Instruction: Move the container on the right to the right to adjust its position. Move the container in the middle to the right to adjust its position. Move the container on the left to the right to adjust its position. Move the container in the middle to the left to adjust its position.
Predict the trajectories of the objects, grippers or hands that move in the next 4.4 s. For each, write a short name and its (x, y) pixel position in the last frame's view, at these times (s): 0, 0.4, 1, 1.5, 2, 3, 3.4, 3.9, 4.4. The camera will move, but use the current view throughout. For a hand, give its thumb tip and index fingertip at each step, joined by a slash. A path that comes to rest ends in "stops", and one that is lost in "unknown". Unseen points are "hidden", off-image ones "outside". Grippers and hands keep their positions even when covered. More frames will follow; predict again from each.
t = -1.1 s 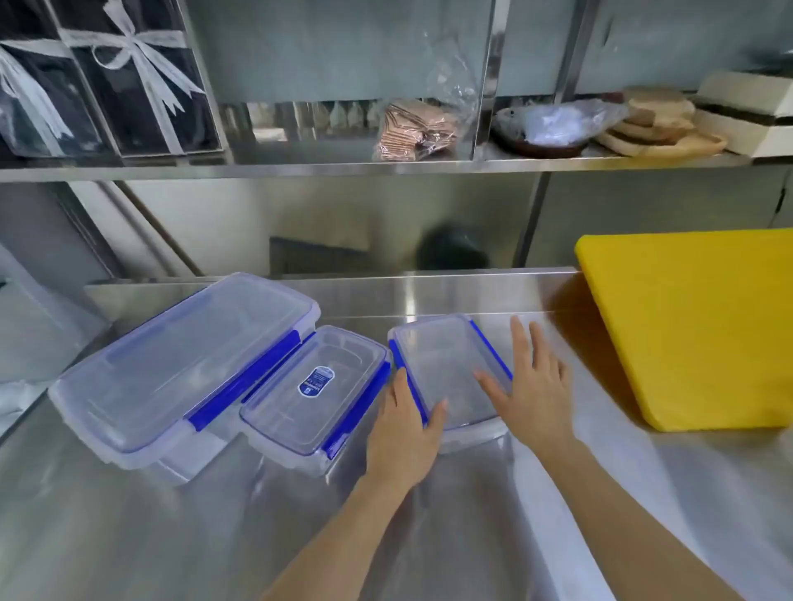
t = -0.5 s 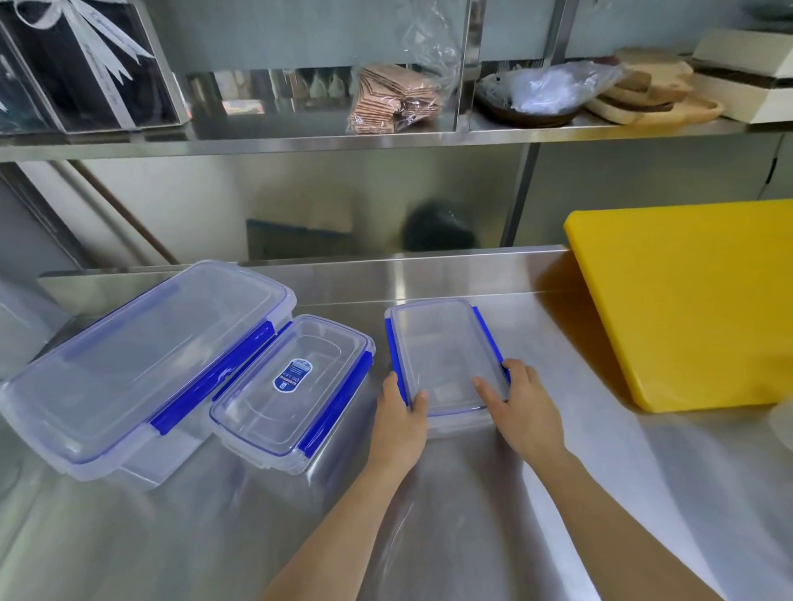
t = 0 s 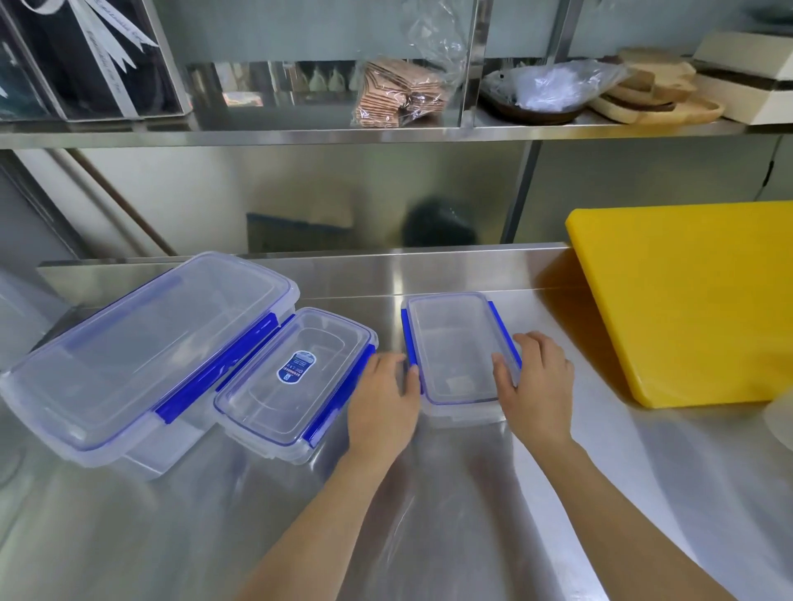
small clear container with blue label on lid: (296, 382) (298, 381) (311, 372) (315, 364) stops
large clear container with blue clips: (154, 358) (154, 358) (154, 358) (154, 358) (162, 352) (159, 362) (172, 360) (154, 352) (137, 356)
left hand: (413, 364)/(405, 352) (276, 387)/(253, 366) (302, 400)/(290, 365) (312, 406)/(299, 373) (71, 349)/(51, 322) (32, 395)/(14, 402) (42, 395)/(28, 383) (11, 383)/outside (227, 325)/(217, 298)
right hand: (497, 354)/(514, 341) (345, 387)/(360, 352) (302, 404)/(342, 349) (340, 371)/(354, 342) (173, 386)/(213, 350) (168, 355)/(227, 318) (157, 379)/(220, 341) (114, 373)/(188, 336) (282, 349)/(306, 329)

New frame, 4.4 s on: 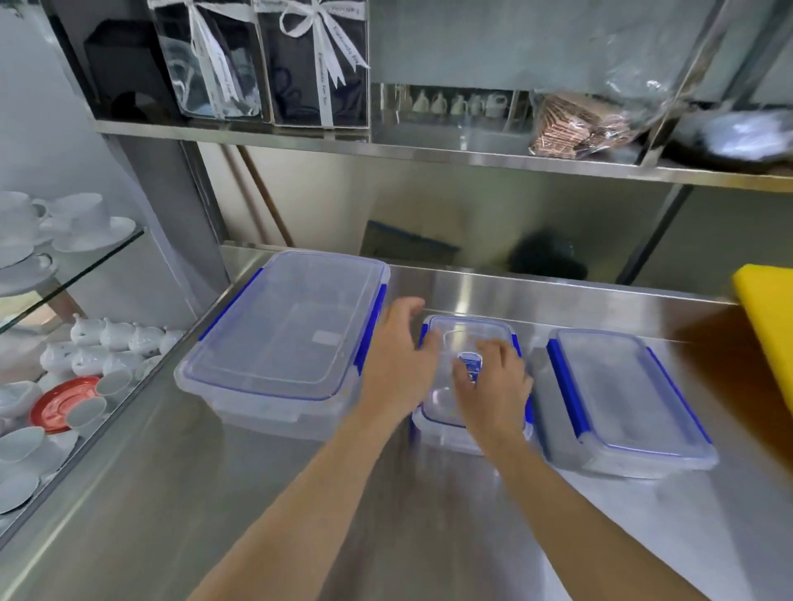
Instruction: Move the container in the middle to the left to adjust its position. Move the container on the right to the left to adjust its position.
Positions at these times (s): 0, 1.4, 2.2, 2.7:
small clear container with plain lid and blue clips: (626, 400) (619, 395) (635, 373) (651, 364)
small clear container with blue label on lid: (471, 382) (482, 337) stops
left hand: (434, 326)/(422, 300) (536, 373)/(531, 352) (673, 397)/(610, 373) (670, 383)/(630, 361)
right hand: (460, 358)/(478, 342) (540, 360)/(550, 337) (675, 384)/(691, 370) (690, 369)/(706, 356)

